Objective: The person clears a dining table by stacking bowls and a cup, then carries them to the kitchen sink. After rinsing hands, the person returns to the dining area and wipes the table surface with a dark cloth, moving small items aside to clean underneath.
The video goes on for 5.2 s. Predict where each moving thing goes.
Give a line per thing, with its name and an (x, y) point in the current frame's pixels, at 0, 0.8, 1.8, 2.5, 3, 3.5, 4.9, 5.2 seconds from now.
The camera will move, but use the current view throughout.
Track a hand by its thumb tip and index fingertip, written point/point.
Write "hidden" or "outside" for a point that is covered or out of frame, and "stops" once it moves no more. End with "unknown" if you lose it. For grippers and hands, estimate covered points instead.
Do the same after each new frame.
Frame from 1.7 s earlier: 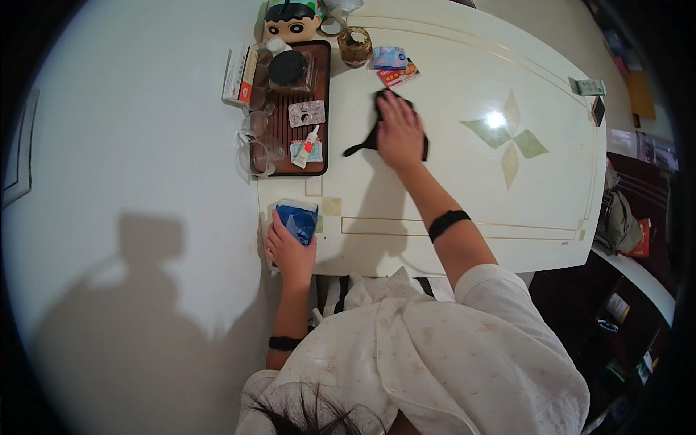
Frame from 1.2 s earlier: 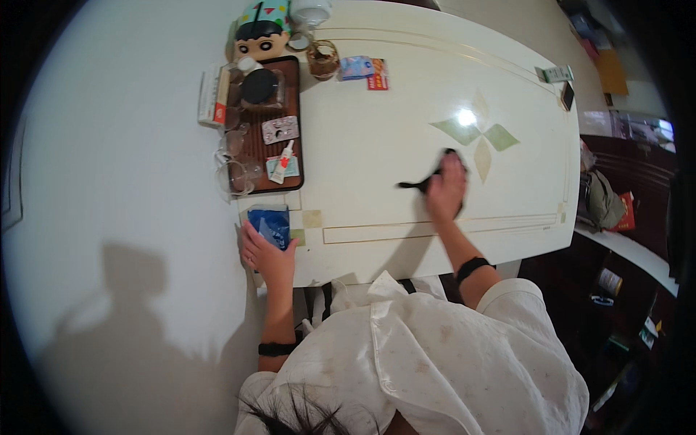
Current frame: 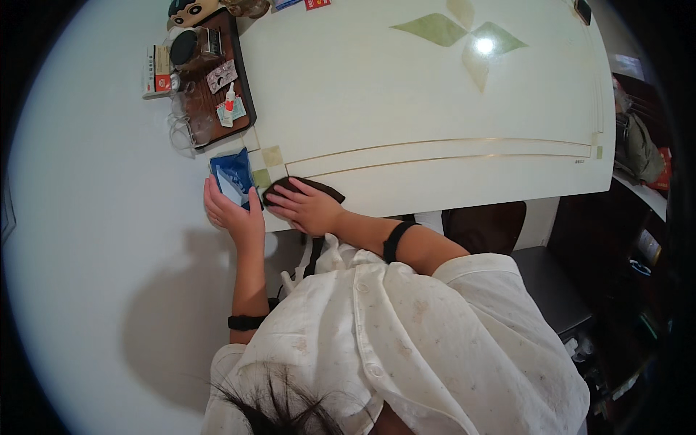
dark wiping cloth: (301, 198) (477, 140) (532, 116) (438, 126) (484, 101) (474, 79) (523, 176) (524, 84)
left hand: (250, 189)/(211, 177) (264, 182)/(245, 163) (385, 170)/(373, 152) (372, 187)/(364, 176) (390, 199)/(375, 184) (389, 201)/(373, 187) (435, 195)/(418, 185) (434, 196)/(416, 183)
right hand: (296, 219)/(275, 203) (460, 140)/(472, 114) (518, 120)/(521, 95) (430, 140)/(417, 116) (466, 102)/(473, 76) (457, 84)/(456, 58) (520, 190)/(511, 187) (517, 96)/(508, 82)

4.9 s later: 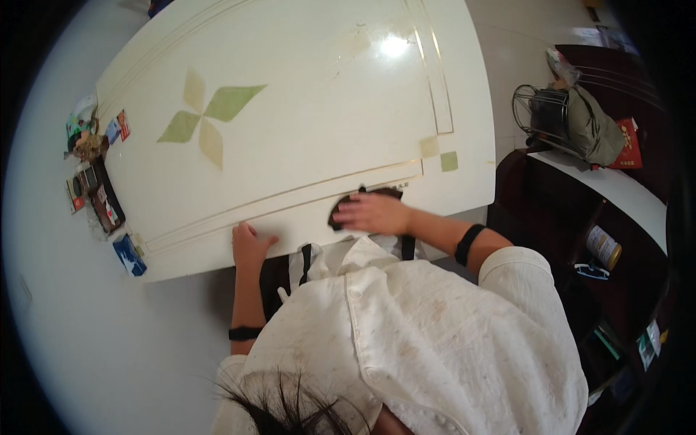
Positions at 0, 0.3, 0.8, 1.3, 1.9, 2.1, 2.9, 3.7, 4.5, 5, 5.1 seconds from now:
dark wiping cloth: (362, 208) (337, 104) (403, 195) (436, 121) (453, 120) (397, 88) (384, 50) (430, 53) (361, 150) (378, 28) (349, 15)
left hand: (273, 239)/(251, 235) (275, 240)/(252, 232) (278, 239)/(254, 233) (274, 233)/(250, 227) (274, 246)/(250, 239) (272, 242)/(248, 236) (271, 248)/(249, 242) (277, 253)/(252, 246) (282, 247)/(258, 239) (292, 253)/(269, 245) (294, 254)/(271, 245)
right hand: (358, 225)/(344, 224) (331, 120)/(308, 112) (402, 208)/(392, 207) (451, 115)/(449, 102) (442, 108)/(456, 96) (389, 89)/(390, 69) (376, 50)/(361, 36) (424, 44)/(427, 28) (364, 156)/(342, 154) (370, 28)/(383, 7) (341, 15)/outside

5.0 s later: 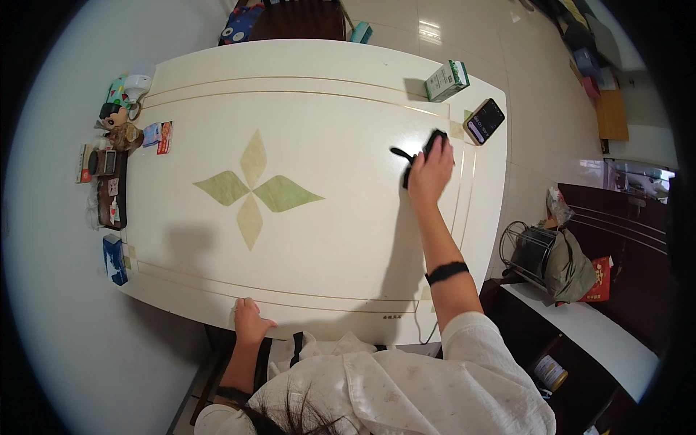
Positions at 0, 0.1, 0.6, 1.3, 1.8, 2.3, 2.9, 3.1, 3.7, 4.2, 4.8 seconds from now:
dark wiping cloth: (426, 157) (408, 135) (338, 199) (382, 87) (328, 232) (380, 296) (452, 262) (447, 267) (387, 270) (384, 320) (422, 306)
left hand: (274, 326)/(256, 312) (276, 328)/(258, 313) (278, 327)/(260, 311) (279, 341)/(260, 325) (285, 331)/(263, 321) (263, 294)/(248, 299) (319, 325)/(322, 325) (321, 334)/(324, 334) (373, 323)/(386, 322) (361, 297)/(372, 295) (368, 295)/(388, 294)
right hand: (420, 153)/(439, 137) (402, 132)/(416, 114) (349, 198)/(340, 182) (384, 89)/(386, 72) (340, 241)/(321, 240) (388, 305)/(374, 306) (434, 269)/(450, 254) (432, 266)/(444, 257) (396, 277)/(378, 269) (385, 321)/(371, 322) (425, 304)/(419, 290)

